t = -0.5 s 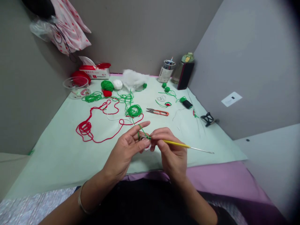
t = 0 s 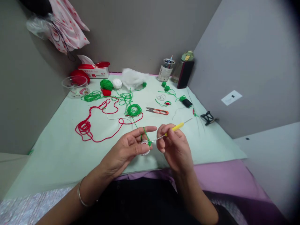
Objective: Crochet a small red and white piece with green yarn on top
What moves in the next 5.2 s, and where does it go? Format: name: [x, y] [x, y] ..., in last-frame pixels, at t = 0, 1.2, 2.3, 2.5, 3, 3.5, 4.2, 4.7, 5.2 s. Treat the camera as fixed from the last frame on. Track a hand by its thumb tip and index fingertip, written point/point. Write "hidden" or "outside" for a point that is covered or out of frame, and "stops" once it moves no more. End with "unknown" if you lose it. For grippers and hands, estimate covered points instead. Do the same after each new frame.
yellow-handled crochet hook: [174, 129] [190, 153] [170, 165] [178, 148] [184, 144] [181, 145] [172, 134] [175, 134] [175, 132]
small red and white crochet piece: [146, 147] [146, 141] [145, 142] [148, 141] [144, 138] [146, 141] [147, 148] [151, 147] [149, 141]
green working yarn: [146, 134] [142, 131] [143, 129] [142, 131] [138, 129] stops
left hand: [153, 146]/[155, 128] [149, 137]/[148, 126] [154, 142]/[151, 124] [155, 141]/[151, 125] [149, 134]/[145, 123] [147, 130]/[146, 122] [140, 131]/[142, 121] [150, 144]/[151, 124] [150, 140]/[148, 123]
right hand: [167, 129]/[162, 134] [163, 144]/[153, 144] [152, 143]/[146, 138] [156, 140]/[151, 136] [165, 137]/[158, 137] [162, 138]/[155, 138] [165, 133]/[160, 137] [165, 134]/[159, 136] [167, 131]/[160, 135]

